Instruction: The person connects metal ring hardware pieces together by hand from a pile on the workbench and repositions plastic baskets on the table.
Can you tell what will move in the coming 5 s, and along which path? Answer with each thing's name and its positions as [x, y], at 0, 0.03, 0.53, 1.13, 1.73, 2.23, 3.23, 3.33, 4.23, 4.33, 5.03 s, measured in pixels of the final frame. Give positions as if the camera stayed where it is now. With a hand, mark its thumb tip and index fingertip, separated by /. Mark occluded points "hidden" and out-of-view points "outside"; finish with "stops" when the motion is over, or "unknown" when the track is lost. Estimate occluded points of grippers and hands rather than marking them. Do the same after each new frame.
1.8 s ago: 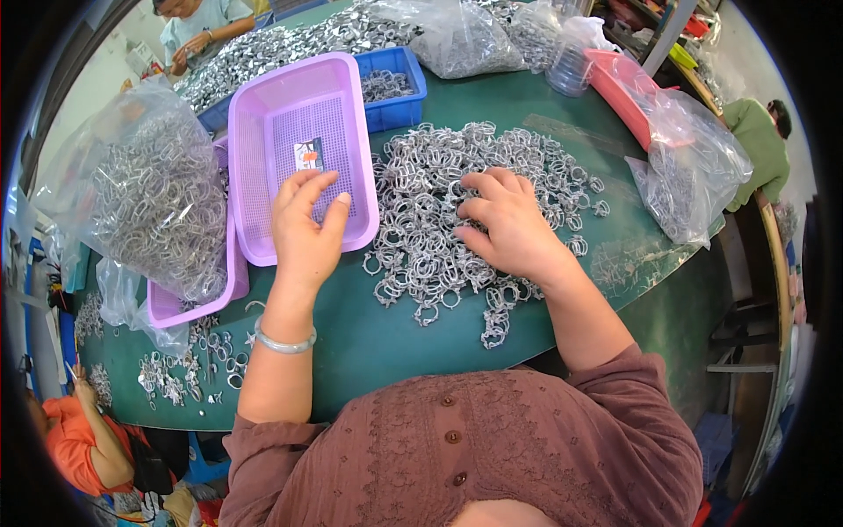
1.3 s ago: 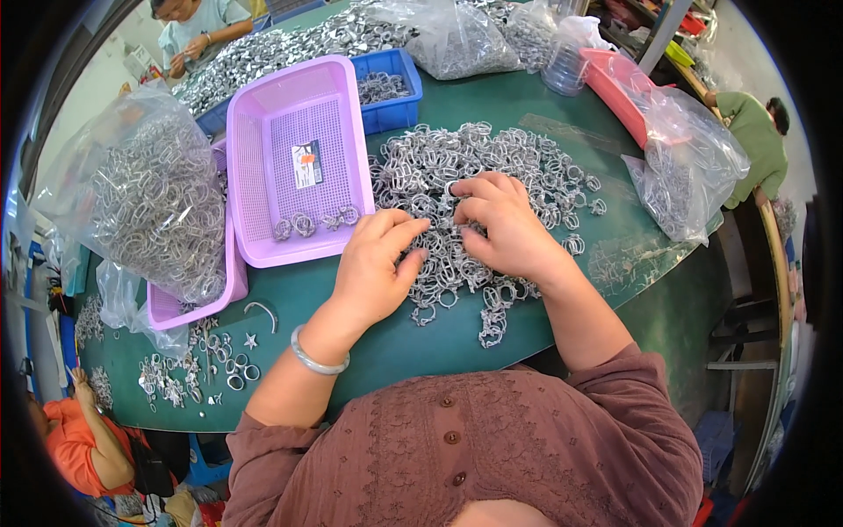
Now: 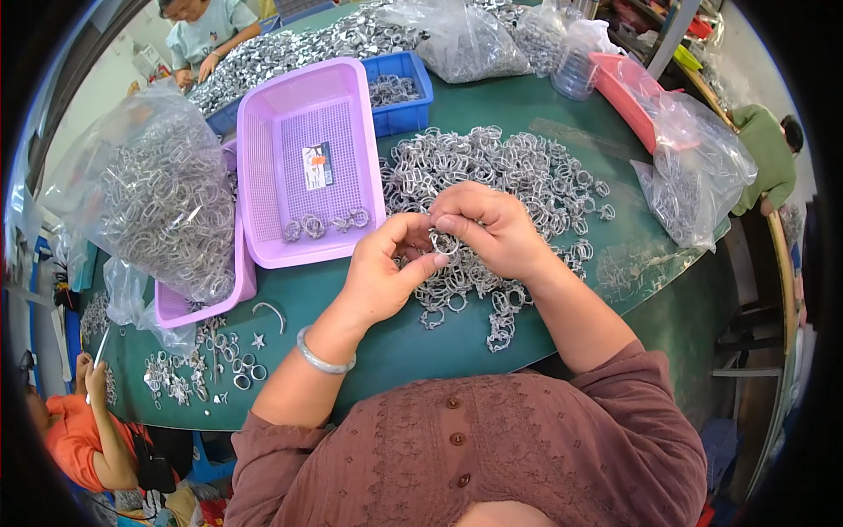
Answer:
silver star ring clasp: [444, 240] [444, 240] [431, 227] [435, 230] [428, 232] [433, 227] [433, 225] [435, 226] [436, 231] stops
left hand: [436, 258]/[433, 229] [439, 260]/[436, 229] [429, 245]/[422, 214] [434, 256]/[427, 214] [429, 247]/[424, 215] [428, 246]/[425, 204] [420, 235]/[426, 206] [411, 229]/[428, 211] [414, 232]/[434, 223] [411, 231]/[431, 221] [440, 258]/[433, 224]
right hand: [444, 219]/[439, 218] [444, 219]/[438, 218] [457, 220]/[441, 213] [450, 234]/[444, 218] [452, 244]/[449, 230] [450, 242]/[450, 212] [450, 234]/[451, 215] [452, 232]/[453, 216] [451, 222]/[454, 222] stops

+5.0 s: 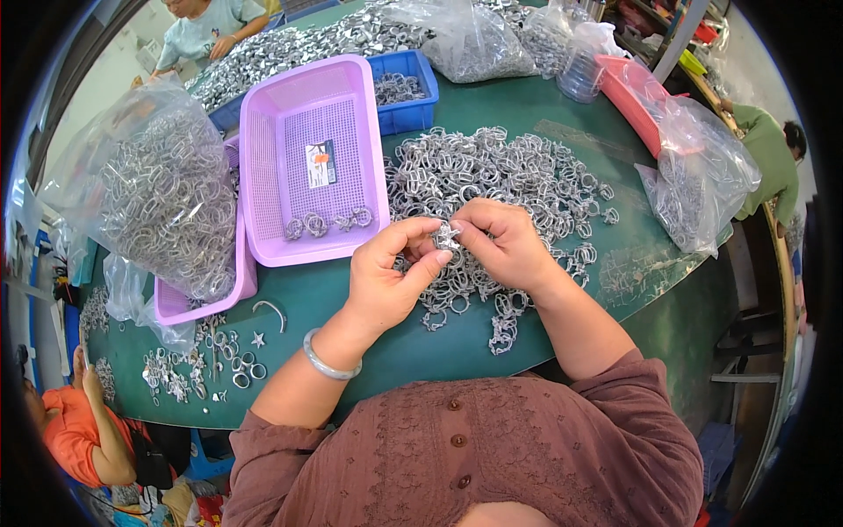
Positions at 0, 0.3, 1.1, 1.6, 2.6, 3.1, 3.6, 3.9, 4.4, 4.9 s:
silver star ring clasp: [445, 237] [446, 240] [367, 232] [318, 228] stops
left hand: [445, 260]/[438, 226] [444, 262]/[437, 231] [395, 226]/[392, 209] [441, 264]/[439, 236] [441, 263]/[443, 228] [439, 258]/[431, 231] [429, 249]/[427, 214] [433, 255]/[436, 215] [429, 247]/[438, 215] [426, 244]/[439, 216]
right hand: [455, 226]/[456, 228] [454, 231]/[454, 231] [457, 270]/[457, 241] [455, 250]/[451, 225] [454, 251]/[444, 232] [452, 247]/[446, 228] [451, 246]/[447, 226] [448, 251]/[451, 238] [442, 253]/[449, 237] unknown

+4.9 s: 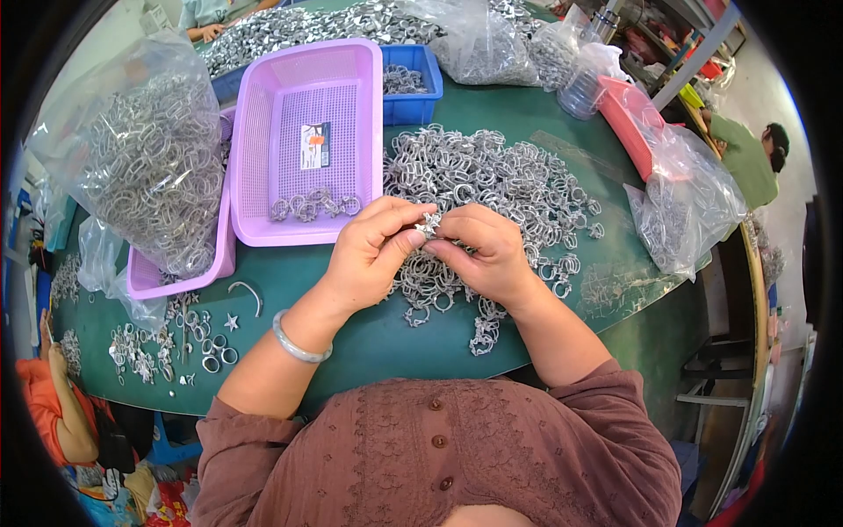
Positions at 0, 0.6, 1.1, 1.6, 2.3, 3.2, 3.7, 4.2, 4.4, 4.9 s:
silver star ring clasp: [429, 224] [428, 196] hidden hidden hidden hidden hidden hidden hidden hidden
silver star ring clasp: hidden hidden hidden [435, 199] [425, 231] [428, 225] stops
left hand: [418, 235]/[434, 208] [412, 225]/[410, 195] [387, 212]/[392, 198] [398, 219]/[404, 199] [416, 228]/[412, 216] [420, 241]/[421, 206] stops

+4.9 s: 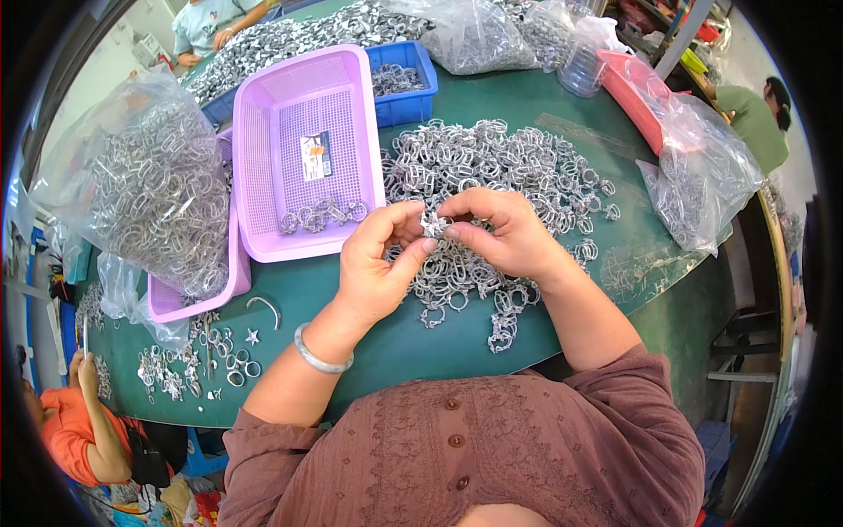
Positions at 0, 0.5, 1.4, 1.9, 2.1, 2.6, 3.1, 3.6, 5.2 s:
left hand: [428, 245]/[426, 209] [429, 243]/[427, 200] [423, 240]/[425, 203] [432, 246]/[425, 223] [432, 244]/[427, 219] [429, 244]/[426, 214] [427, 244]/[422, 215] [423, 237]/[420, 208] [401, 230]/[404, 209]

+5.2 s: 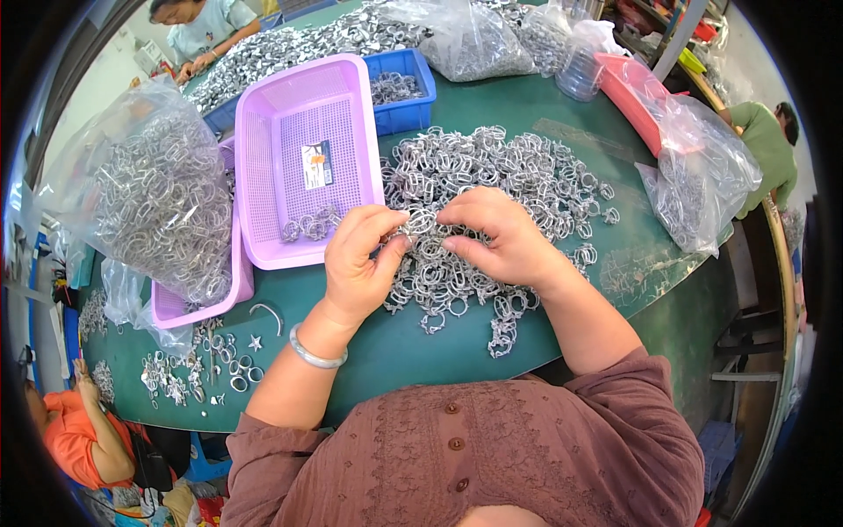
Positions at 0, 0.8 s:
right hand: [449, 245]/[443, 224] [451, 259]/[453, 250]

